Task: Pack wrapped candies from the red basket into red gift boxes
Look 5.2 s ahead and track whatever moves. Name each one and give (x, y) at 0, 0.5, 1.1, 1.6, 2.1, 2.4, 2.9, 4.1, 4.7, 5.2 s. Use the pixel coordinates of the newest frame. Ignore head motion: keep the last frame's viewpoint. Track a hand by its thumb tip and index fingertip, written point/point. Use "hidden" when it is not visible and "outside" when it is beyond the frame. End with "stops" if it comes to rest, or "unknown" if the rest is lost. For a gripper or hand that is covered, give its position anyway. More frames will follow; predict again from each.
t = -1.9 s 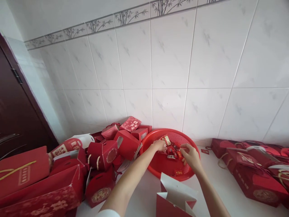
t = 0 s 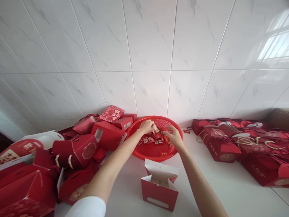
bunch of red wrapped candies: (166, 135) (167, 135) (168, 133) (169, 132) (168, 132) (166, 126) (165, 129) (166, 131) stops
gold and red wrapped candy: (155, 128) hidden hidden hidden hidden (147, 136) stops
left hand: (153, 128)/(154, 128) (156, 137)/(153, 133) (161, 137)/(161, 133) (161, 132)/(163, 130) unknown
right hand: (164, 131)/(164, 128) (166, 130)/(166, 127) (167, 129)/(168, 126) (168, 129)/(169, 125) (168, 129)/(170, 125) (166, 129)/(169, 125) (163, 130)/(164, 127) (164, 133)/(164, 128) (163, 131)/(164, 128) (164, 131)/(166, 130)

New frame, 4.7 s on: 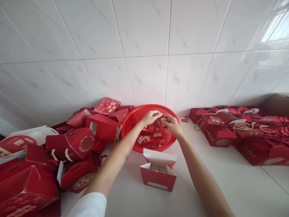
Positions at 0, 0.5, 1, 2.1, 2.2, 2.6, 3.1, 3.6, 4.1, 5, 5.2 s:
gold and red wrapped candy: (144, 127) (144, 127) (144, 127) (144, 127) (144, 127) (147, 127) (156, 118) (153, 124) (153, 124) (153, 124) hidden
left hand: (162, 115)/(160, 119) (155, 138)/(153, 136) (160, 137)/(159, 134) (157, 118)/(159, 120) (156, 119)/(157, 120) (146, 131)/(147, 126) (152, 123)/(156, 113) (147, 140)/(147, 135) (152, 147)/(150, 142) (162, 137)/(158, 136) (162, 128)/(158, 129)

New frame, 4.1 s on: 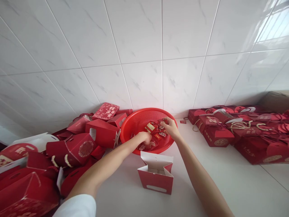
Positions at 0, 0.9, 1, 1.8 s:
left hand: (151, 149)/(149, 144) (161, 139)/(156, 139) (161, 130)/(157, 132) (151, 127)/(150, 127)

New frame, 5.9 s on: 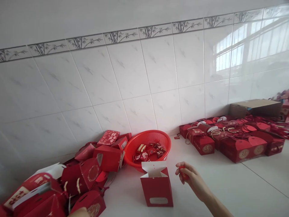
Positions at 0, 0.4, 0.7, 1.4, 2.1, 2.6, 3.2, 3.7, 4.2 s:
bunch of red wrapped candies: (182, 172) (182, 170) (183, 173) (182, 172) (178, 161) (165, 132) (168, 134) (166, 134) (162, 136)
right hand: (179, 166)/(177, 167) (179, 166)/(177, 166) (179, 165)/(177, 166) (178, 164)/(177, 167) (175, 158)/(175, 160) (164, 130)/(166, 128) (167, 131)/(169, 129) (164, 132)/(165, 130) (160, 134)/(161, 133)

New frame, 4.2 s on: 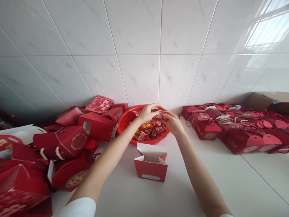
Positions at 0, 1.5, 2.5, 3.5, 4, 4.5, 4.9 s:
right hand: (162, 114)/(163, 112) (166, 111)/(168, 112) (169, 110)/(170, 112) (165, 113)/(167, 113) (163, 113)/(164, 114) stops

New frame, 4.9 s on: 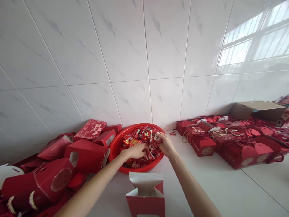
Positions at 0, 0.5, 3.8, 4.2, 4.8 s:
left hand: (145, 154)/(149, 156) (145, 162)/(154, 157) (141, 141)/(144, 134) (149, 164)/(152, 158) (151, 163)/(154, 163)

